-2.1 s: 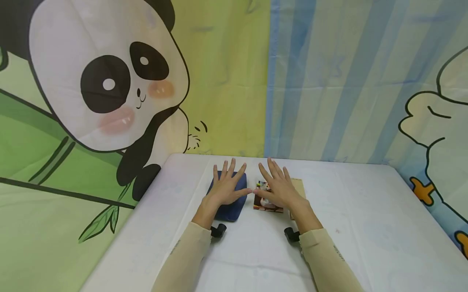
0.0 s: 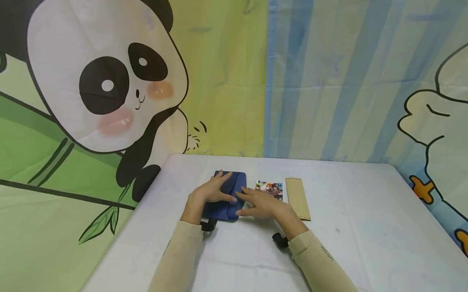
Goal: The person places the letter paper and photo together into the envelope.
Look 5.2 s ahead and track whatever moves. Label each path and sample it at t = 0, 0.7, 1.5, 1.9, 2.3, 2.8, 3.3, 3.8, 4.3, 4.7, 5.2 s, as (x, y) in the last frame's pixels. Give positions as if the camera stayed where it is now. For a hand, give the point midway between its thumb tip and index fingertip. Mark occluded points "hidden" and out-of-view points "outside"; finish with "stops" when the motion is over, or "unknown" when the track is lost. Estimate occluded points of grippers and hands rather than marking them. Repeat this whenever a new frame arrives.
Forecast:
left hand: (232, 186) (237, 189) (237, 195) (234, 198) (231, 206) (228, 205) (227, 203) (228, 202) (231, 191) (229, 201) (229, 200)

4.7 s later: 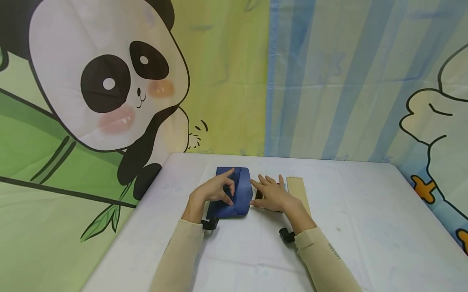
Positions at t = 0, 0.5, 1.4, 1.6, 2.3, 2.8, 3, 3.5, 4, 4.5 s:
colorful hamster photo: (270, 195) (270, 195) (270, 195) (270, 195) (270, 195) (270, 194) (269, 190) (266, 181) (258, 183) (251, 188)
left hand: (230, 200) (231, 199) (230, 201) (230, 201) (230, 202) (233, 190) (233, 190) (230, 201) stops
right hand: (250, 192) (257, 189) (268, 191) (270, 191) (270, 190) (269, 182) (270, 180) (267, 173) (260, 175) (252, 183)

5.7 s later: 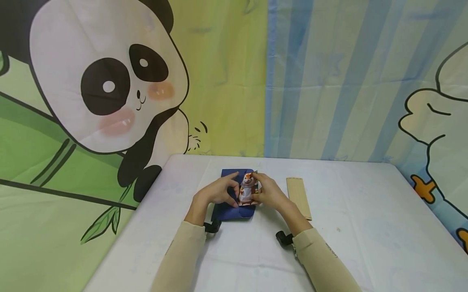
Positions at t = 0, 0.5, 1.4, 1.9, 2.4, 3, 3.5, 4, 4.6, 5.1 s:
colorful hamster photo: (249, 190) (248, 191) (246, 193) (245, 193) (245, 194) (244, 197) stops
right hand: (250, 185) (249, 187) (248, 188) (248, 189) (246, 191) (240, 200) (238, 201) (238, 203) (245, 193) (246, 193)

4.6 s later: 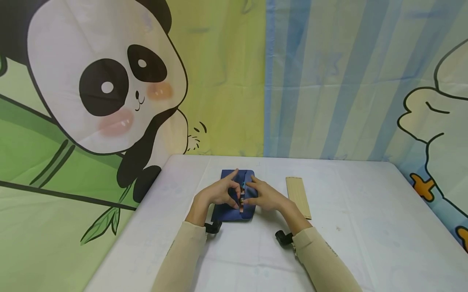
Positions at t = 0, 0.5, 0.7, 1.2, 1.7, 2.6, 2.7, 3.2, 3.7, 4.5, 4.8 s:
folded tan letter paper: (298, 198) (298, 198) (298, 198) (298, 198) (298, 198) (298, 198) (298, 198) (297, 199) (294, 196) (287, 187) (281, 183)
right hand: (244, 192) (246, 192) (247, 190) (257, 183) (264, 180) (273, 181) (275, 181) (285, 182) (287, 182) (285, 175) (278, 174)

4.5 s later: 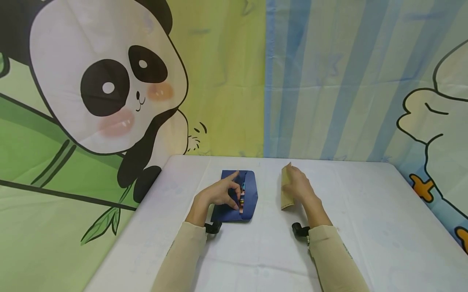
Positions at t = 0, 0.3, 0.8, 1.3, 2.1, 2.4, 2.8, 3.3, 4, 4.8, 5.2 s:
folded tan letter paper: (287, 187) (281, 184) (273, 179) (262, 182) (253, 188) (250, 190) (248, 193) (247, 194) stops
right hand: (285, 176) (278, 175) (274, 174) (264, 178) (255, 184) (252, 186) (249, 188) (248, 190) (245, 194) (244, 190) (243, 190)

